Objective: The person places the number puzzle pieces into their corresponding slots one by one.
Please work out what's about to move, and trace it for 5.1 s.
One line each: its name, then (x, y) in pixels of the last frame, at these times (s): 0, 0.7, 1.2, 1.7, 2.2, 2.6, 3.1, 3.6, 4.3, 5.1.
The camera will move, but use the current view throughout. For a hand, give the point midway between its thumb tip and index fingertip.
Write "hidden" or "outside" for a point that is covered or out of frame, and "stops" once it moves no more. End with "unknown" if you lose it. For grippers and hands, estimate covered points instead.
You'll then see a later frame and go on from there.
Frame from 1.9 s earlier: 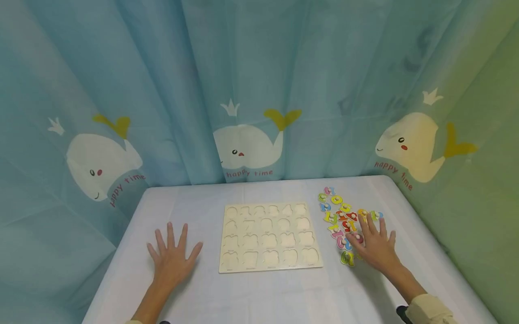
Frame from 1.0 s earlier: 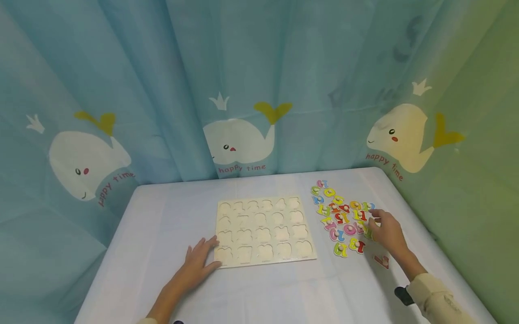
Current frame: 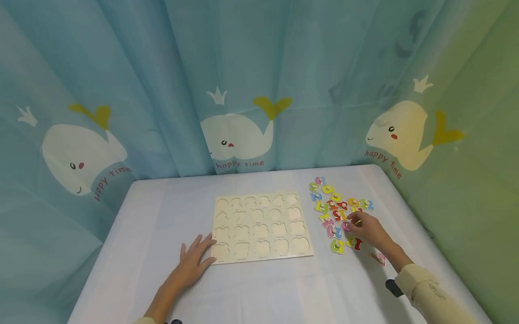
pink number 0 puzzle piece: (347, 227) (342, 219) (306, 212) (255, 208) (229, 205) (220, 204) stops
right hand: (348, 223) (342, 218) (305, 211) (257, 204) (228, 203) (219, 201) (224, 199) (259, 191) (309, 191) (352, 198)

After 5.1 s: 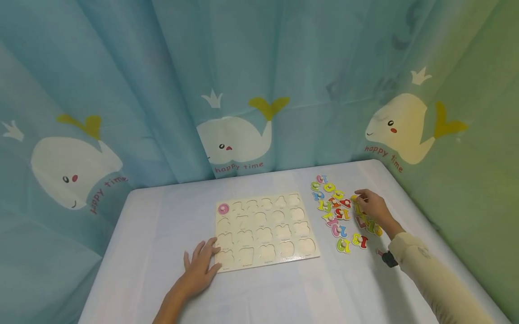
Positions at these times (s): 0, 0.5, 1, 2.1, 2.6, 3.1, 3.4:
orange-red number 1 puzzle piece: (336, 203) (336, 203) (333, 201) (252, 205) (239, 207) stops
right hand: (356, 196) (333, 199) (329, 197) (251, 204) (238, 204) (235, 205) (234, 206)

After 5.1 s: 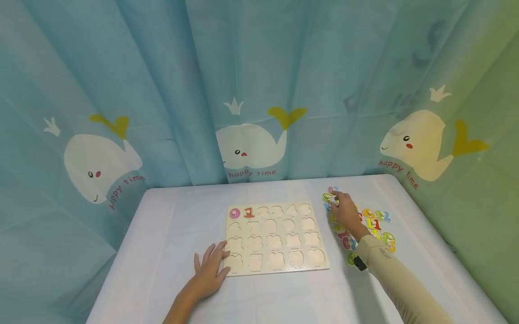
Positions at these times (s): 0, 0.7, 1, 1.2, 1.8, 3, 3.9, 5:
blue number 2 puzzle piece: (328, 206) (329, 206) (327, 206) (322, 206) (289, 207) (262, 212) stops
green number 3 puzzle piece: (327, 197) (327, 197) (327, 197) (327, 197) (327, 197) (327, 197) hidden (315, 196)
right hand: (332, 198) (332, 204) (330, 204) (325, 202) (290, 204) (261, 209) (308, 196) (315, 195)

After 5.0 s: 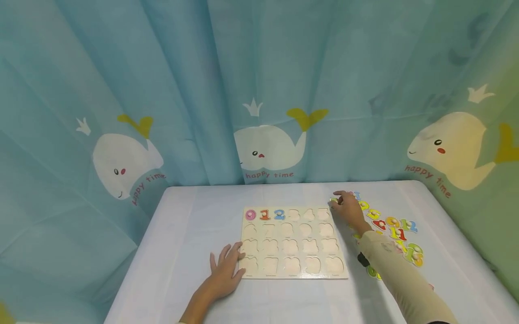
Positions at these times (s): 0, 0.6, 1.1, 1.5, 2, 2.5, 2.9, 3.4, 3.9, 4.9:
green number 3 puzzle piece: (334, 201) (299, 210) (293, 212) stops
right hand: (334, 199) (298, 208) (292, 207) (291, 206) (292, 206) (321, 202) (349, 202) (374, 209) (394, 215) (370, 217)

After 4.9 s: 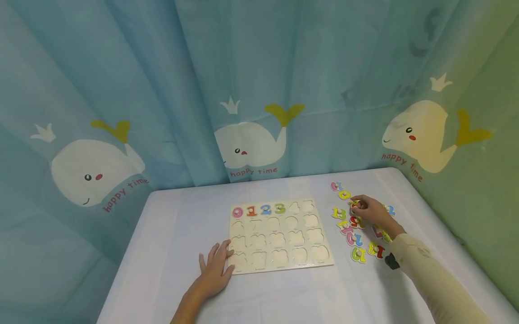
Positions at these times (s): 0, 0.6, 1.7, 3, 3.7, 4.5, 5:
red number 4 puzzle piece: (356, 207) (311, 203) (294, 206) stops
yellow number 5 puzzle piece: (354, 203) (354, 203) (354, 203) (354, 203) (355, 200) (330, 201) (306, 202)
right hand: (351, 205) (307, 204) (292, 204) (353, 194) (354, 199) (330, 196) (305, 198)

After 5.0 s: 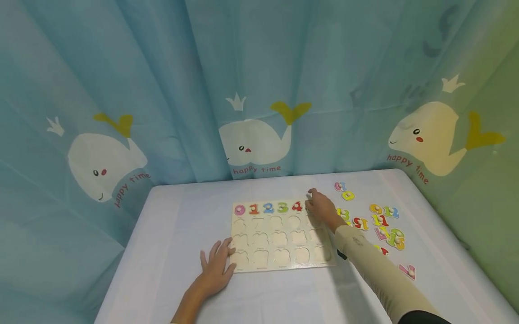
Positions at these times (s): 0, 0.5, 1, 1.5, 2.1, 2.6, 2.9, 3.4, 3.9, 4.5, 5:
right hand: (309, 198) (307, 198) (311, 201) (312, 202) (355, 201) (390, 211) (395, 224) (397, 228) (398, 225) (383, 205) (378, 206)

